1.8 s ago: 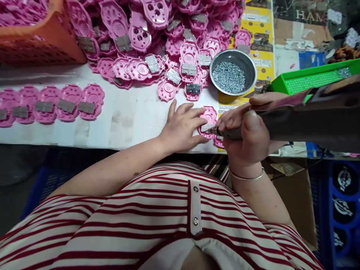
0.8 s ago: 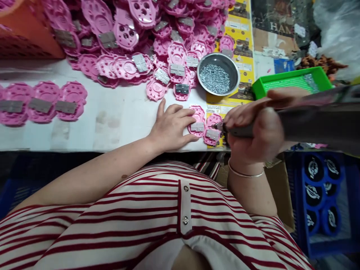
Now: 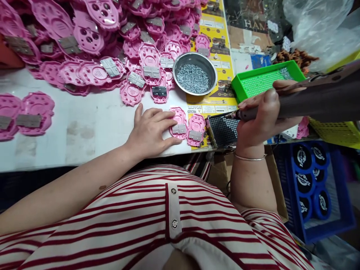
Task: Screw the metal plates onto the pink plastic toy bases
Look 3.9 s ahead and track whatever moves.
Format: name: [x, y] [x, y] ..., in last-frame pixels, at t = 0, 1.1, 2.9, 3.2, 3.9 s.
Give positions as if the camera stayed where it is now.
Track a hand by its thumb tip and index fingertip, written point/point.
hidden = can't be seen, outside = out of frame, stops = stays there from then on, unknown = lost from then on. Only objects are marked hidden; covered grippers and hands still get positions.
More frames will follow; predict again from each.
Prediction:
electric screwdriver: [304, 101] [232, 124] hidden hidden [229, 88]
right hand: [267, 87]/[276, 84] [207, 117]/[207, 120] unknown

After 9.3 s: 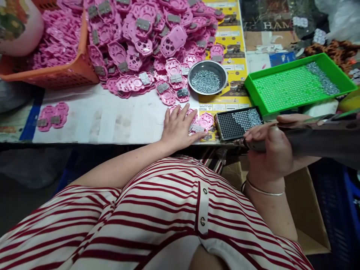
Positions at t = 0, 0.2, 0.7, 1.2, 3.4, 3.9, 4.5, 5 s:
electric screwdriver: [308, 140] [309, 140] [303, 137] hidden [281, 125] [285, 127] [279, 120] hidden
pink toy base with metal plate: [190, 121] [172, 119] stops
left hand: [206, 135]/[196, 111] [203, 143]/[202, 119] [200, 135]/[202, 129] [205, 135]/[207, 131] [212, 143]/[208, 142] [208, 135]/[206, 132] stops

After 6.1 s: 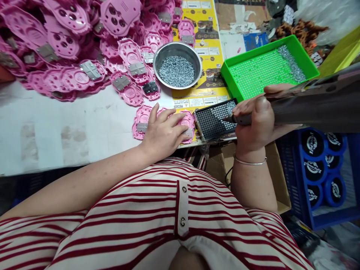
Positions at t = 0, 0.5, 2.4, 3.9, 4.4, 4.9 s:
electric screwdriver: [301, 106] [282, 153] [288, 122] hidden hidden [286, 118]
left hand: [188, 134]/[187, 130] [196, 141]/[197, 133] [189, 140]/[186, 129] [186, 139]/[187, 125] [185, 135]/[186, 128] [186, 139]/[185, 128]
right hand: [254, 97]/[264, 90] [266, 141]/[273, 132] [253, 105]/[256, 95] unknown

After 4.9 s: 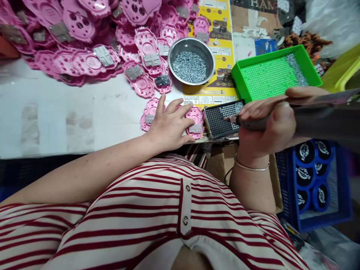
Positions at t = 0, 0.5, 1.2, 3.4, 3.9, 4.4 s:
electric screwdriver: [305, 120] [309, 107] [282, 131] [275, 113] [274, 101] [271, 102]
left hand: [193, 136]/[193, 126] [194, 137]/[193, 126] [198, 134]/[200, 128] [194, 134]/[195, 124] [189, 129]/[191, 118] [189, 125]/[192, 116]
right hand: [278, 99]/[282, 90] [271, 94]/[276, 87] [277, 119]/[279, 114] [235, 105]/[236, 94] [218, 103]/[217, 86] [222, 94]/[225, 82]

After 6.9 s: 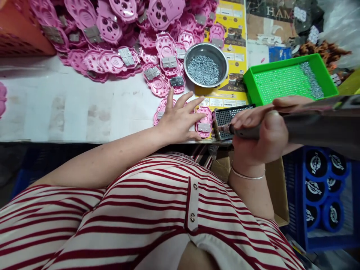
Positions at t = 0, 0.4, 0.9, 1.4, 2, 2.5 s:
electric screwdriver: hidden [293, 136] [292, 134] [333, 132] [328, 108] [314, 105]
pink toy base with metal plate: [161, 113] [184, 118] [184, 118] [190, 123] stops
left hand: [200, 136]/[202, 120] [178, 127]/[182, 117] [179, 123]/[182, 121] [190, 129]/[187, 128] [188, 128]/[184, 125] [188, 127]/[185, 124]

